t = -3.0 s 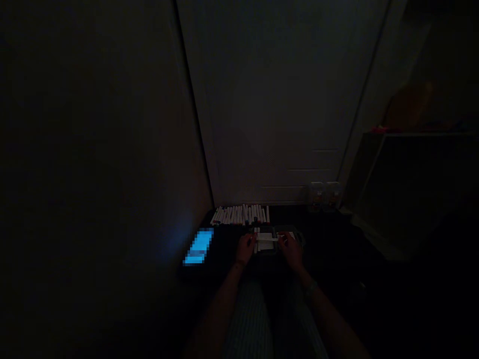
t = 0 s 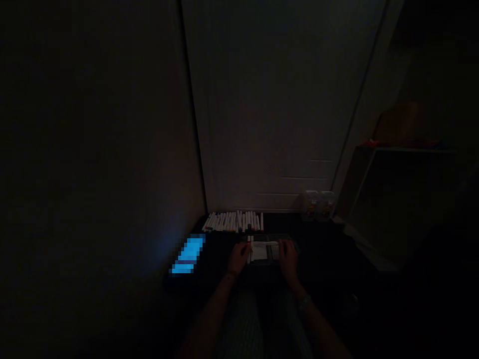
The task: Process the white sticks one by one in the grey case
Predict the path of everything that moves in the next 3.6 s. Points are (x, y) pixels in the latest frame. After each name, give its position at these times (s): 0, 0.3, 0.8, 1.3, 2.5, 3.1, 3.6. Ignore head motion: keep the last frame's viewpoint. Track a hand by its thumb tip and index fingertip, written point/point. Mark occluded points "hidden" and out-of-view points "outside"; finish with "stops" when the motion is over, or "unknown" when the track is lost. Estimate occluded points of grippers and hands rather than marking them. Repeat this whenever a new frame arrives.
left hand: (250, 246)/(252, 249) (250, 246)/(252, 248) (251, 247)/(252, 250) (250, 247)/(252, 244) (250, 245)/(255, 239) (254, 249)/(256, 248) (253, 248)/(254, 246)

